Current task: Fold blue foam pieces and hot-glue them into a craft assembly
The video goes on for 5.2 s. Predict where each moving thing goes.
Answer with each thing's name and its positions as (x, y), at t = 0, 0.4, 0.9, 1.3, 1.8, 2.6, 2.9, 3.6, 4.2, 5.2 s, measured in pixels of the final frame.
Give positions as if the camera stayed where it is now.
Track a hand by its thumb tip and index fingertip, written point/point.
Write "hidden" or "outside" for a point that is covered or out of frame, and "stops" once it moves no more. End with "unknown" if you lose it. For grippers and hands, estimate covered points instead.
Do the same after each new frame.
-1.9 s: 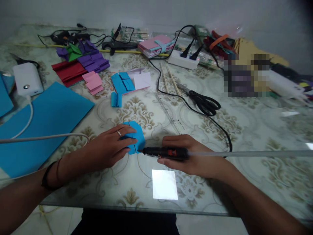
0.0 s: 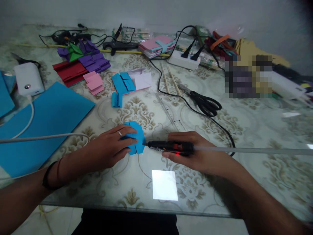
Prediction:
black hot glue gun: (173, 147) (168, 149) (171, 151) (172, 146) (166, 149) (172, 149) (167, 151) (170, 149) (167, 150) (171, 155)
right hand: (162, 152)/(176, 156) (157, 155)/(169, 158) (161, 157)/(177, 159) (160, 154)/(176, 156) (156, 154)/(168, 158) (162, 154)/(180, 157) (157, 154)/(174, 159) (158, 156)/(175, 157) (161, 153)/(171, 158) (164, 158)/(174, 163)

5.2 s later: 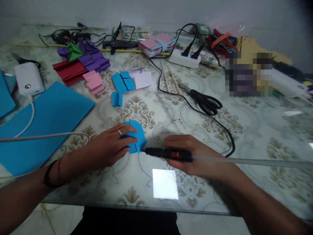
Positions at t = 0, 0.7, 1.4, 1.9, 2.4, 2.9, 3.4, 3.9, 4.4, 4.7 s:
small folded blue piece with cut corners: (136, 136) (136, 136) (136, 136) (136, 136) (136, 136) (136, 137) (136, 142) (137, 151) stops
black hot glue gun: (170, 154) (167, 151) (174, 148) (168, 152) (172, 151) (174, 147) (179, 143) (176, 139) (170, 143) (169, 145)
left hand: (128, 147)/(137, 143) (127, 146)/(137, 142) (128, 146)/(137, 143) (127, 146)/(137, 142) (128, 146)/(137, 143) (128, 147)/(136, 145) (127, 150)/(134, 153) (125, 157)/(131, 165) stops
right hand: (164, 157)/(173, 162) (161, 153)/(168, 158) (169, 151)/(174, 155) (164, 154)/(169, 160) (168, 155)/(177, 159) (162, 151)/(174, 156) (164, 150)/(179, 153) (162, 146)/(170, 144) (160, 146)/(167, 152) (163, 150)/(170, 154)

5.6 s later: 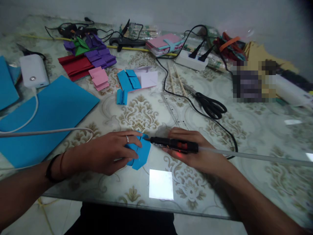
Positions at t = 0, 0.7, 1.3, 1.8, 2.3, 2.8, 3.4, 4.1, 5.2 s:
right hand: (163, 147)/(174, 153) (163, 148)/(167, 148) (165, 148)/(170, 150) (165, 146)/(175, 151) (168, 145)/(174, 150) (170, 146)/(178, 150) (172, 149)/(180, 151) (172, 150)/(181, 152) (171, 151)/(179, 153)

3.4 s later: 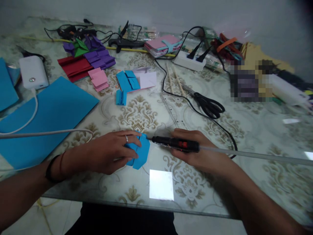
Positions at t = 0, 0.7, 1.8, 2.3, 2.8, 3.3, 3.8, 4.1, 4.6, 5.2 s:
black hot glue gun: (178, 143) (177, 145) (175, 146) (179, 145) (182, 144) (199, 117) (191, 119) stops
left hand: (128, 158)/(134, 162) (129, 157)/(134, 162) (128, 157)/(134, 162) (129, 156)/(134, 163) (128, 157)/(136, 161) (131, 150)/(136, 152) (132, 143)/(139, 128) (133, 144)/(137, 148) (133, 144)/(134, 146) (133, 144)/(137, 145)
right hand: (171, 148)/(179, 151) (171, 150)/(180, 152) (170, 151)/(178, 153) (174, 151)/(183, 154) (168, 150)/(181, 153) (187, 126)/(196, 127) (171, 135)/(167, 127) (148, 145)/(143, 135) (149, 147)/(142, 142) (147, 149)/(137, 144)

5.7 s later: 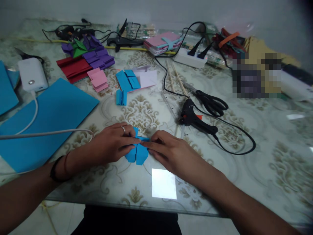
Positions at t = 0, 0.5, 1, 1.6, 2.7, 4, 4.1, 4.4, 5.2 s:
small folded blue piece with cut corners: (137, 148) (137, 147) (137, 147) (137, 147) (141, 159) (138, 166) (139, 166) (132, 149) (131, 141)
black hot glue gun: (194, 117) (194, 117) (194, 117) (194, 117) (194, 117) (194, 117) (194, 117) (194, 117) (212, 112)
left hand: (134, 144)/(139, 145) (128, 145)/(140, 145) (128, 145)/(140, 148) (134, 145)/(143, 137) (141, 157)/(137, 159) (141, 155)/(131, 166) (142, 154)/(134, 164) (134, 143)/(129, 147) (131, 138)/(128, 139)
right hand: (149, 150)/(140, 146) (148, 151)/(144, 142) (149, 153)/(146, 139) (147, 152)/(145, 142) (148, 156)/(151, 160) (144, 155)/(151, 165) (144, 153)/(150, 164) (189, 116)/(189, 112) unknown

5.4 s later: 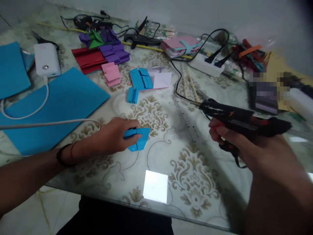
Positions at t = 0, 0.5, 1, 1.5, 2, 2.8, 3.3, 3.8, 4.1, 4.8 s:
black hot glue gun: (241, 121) (180, 152) (173, 154) (172, 155) (172, 155) (173, 159) (177, 157) (179, 154) (180, 152) (174, 154)
right hand: (209, 130)/(210, 135) (166, 154)/(175, 161) (163, 156)/(171, 160) (163, 154)/(173, 162) (163, 155)/(167, 162) (165, 158)/(172, 167) (169, 158)/(173, 163) (170, 157)/(169, 155) (169, 154)/(169, 151) (166, 156)/(167, 157)

